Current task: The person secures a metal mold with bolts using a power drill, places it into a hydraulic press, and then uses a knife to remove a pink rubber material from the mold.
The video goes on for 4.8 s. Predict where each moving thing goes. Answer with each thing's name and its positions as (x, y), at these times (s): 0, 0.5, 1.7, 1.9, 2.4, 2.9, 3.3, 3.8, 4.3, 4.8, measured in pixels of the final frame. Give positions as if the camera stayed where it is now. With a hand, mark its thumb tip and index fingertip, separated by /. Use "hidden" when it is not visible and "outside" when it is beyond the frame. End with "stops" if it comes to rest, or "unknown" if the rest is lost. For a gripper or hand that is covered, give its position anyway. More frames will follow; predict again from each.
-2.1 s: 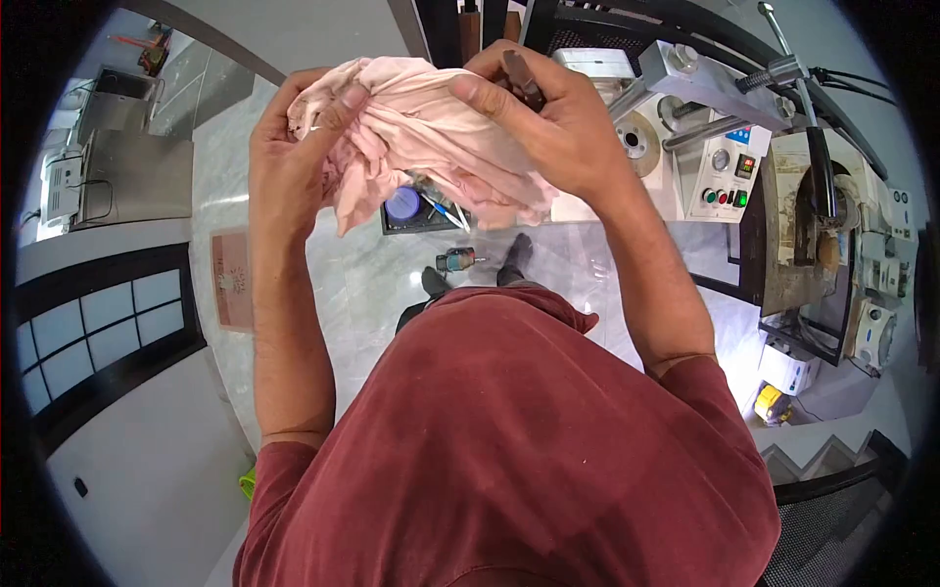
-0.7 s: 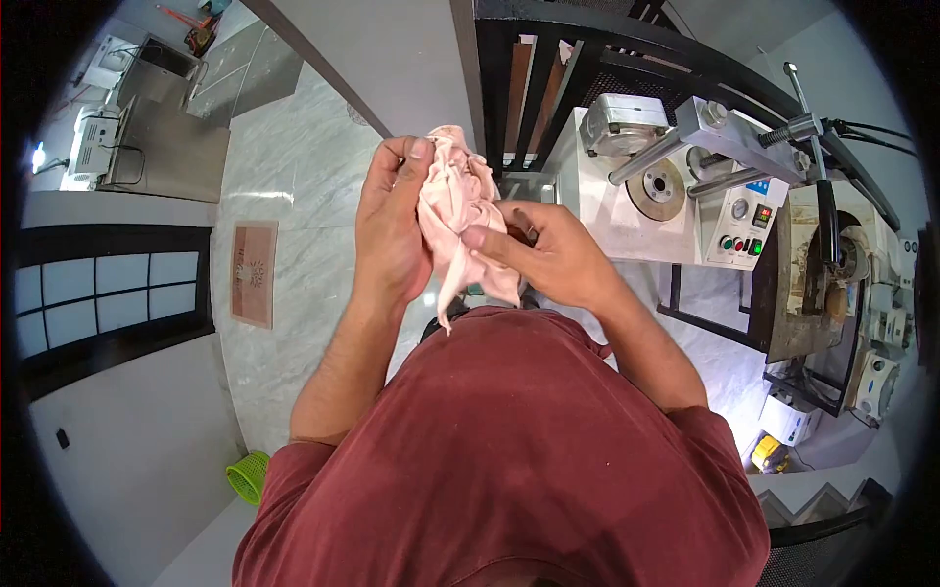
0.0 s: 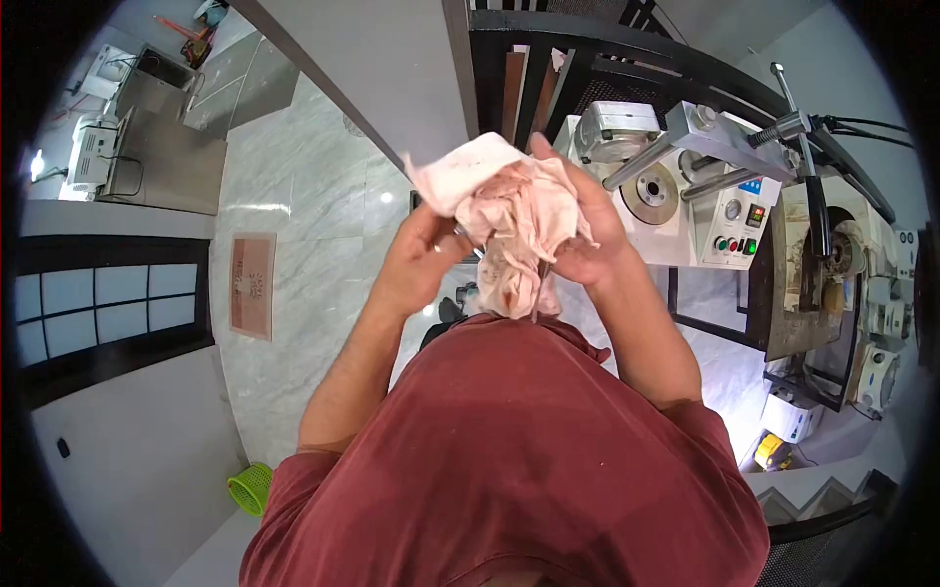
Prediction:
pink cloth rag: (507, 213) (465, 189) (443, 207) (442, 210) (442, 204) (429, 209) (429, 210) (424, 192) (397, 183) (374, 206)
small dark knife: (546, 211) (533, 198) (590, 233) (577, 218) (519, 220) (507, 236) (549, 292) (598, 241) (474, 232) (482, 273)
left hand: (463, 230)/(469, 178) (486, 213)/(457, 199) (369, 143)/(392, 122) (367, 155)/(403, 116) (376, 133)/(401, 121) (374, 69)/(397, 106) (309, 71)/(335, 89) (322, 87)/(347, 90) (372, 98)/(392, 94) (303, 97)/(303, 106)
right hand: (552, 148)/(508, 143) (483, 210)/(496, 179) (537, 228)/(534, 221) (510, 236)/(514, 211) (461, 217)/(489, 212) (463, 227)/(496, 237) (510, 270)/(536, 287) (550, 231)/(572, 243) (418, 235)/(447, 210) (429, 278)/(440, 270)

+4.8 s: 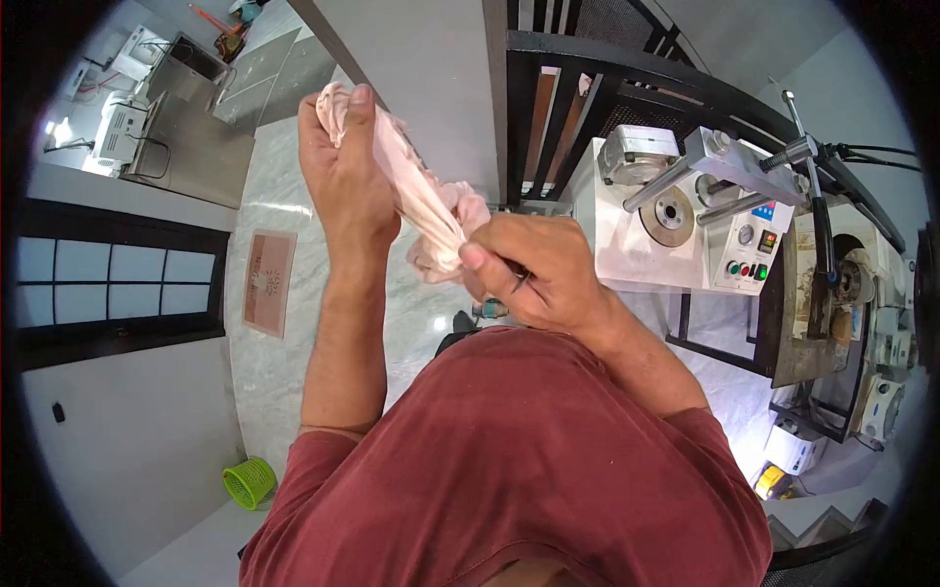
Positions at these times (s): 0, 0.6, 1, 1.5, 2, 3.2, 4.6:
pink cloth rag: (421, 198) (453, 190) (470, 195) (477, 246) (476, 210) (464, 214) (443, 225)
small dark knife: (514, 269) (540, 239) (557, 219) (566, 229) (576, 241) hidden (629, 257)
left hand: (364, 92)/(361, 101) (418, 155)/(434, 137) (429, 180)/(439, 135) (456, 241)/(466, 169) (444, 233)/(446, 160) (444, 183)/(454, 159) (366, 189)/(349, 153)
right hand: (466, 268)/(476, 263) (510, 169)/(506, 154) (525, 147)/(512, 156) (514, 232)/(489, 231) (550, 176)/(534, 197) (518, 216)/(516, 215) (571, 246)/(565, 245)

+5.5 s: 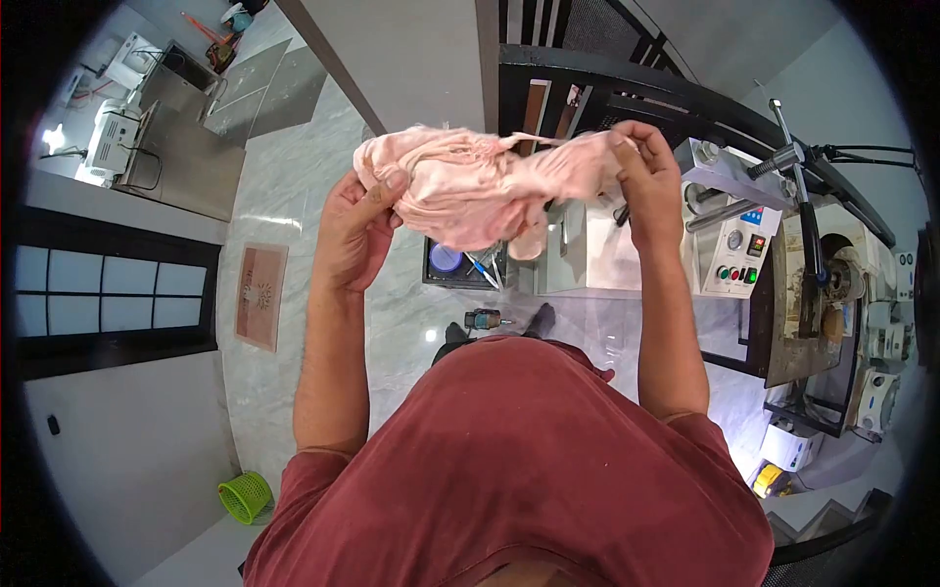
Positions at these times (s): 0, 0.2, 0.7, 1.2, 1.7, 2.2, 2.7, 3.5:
pink cloth rag: (473, 179) (473, 181) (490, 163) (395, 209) (209, 183) (461, 269) (465, 296) (472, 297)
small dark knife: (623, 214) (621, 212) (616, 206) (547, 278) (532, 252) (510, 217) (546, 249) (562, 250)
left hand: (400, 177)/(408, 154) (440, 147)/(453, 124) (381, 210)/(412, 189) (246, 175)/(257, 187) (160, 191)/(193, 163) (448, 221)/(441, 193) (469, 261)/(471, 253) (452, 232)/(473, 259)
right hand: (611, 141)/(617, 127) (493, 198)/(503, 146) (601, 113)/(598, 118) (532, 234)/(523, 239) (518, 244)/(522, 254) (455, 231)/(453, 199) (495, 257)/(488, 228) (501, 271)/(491, 253)

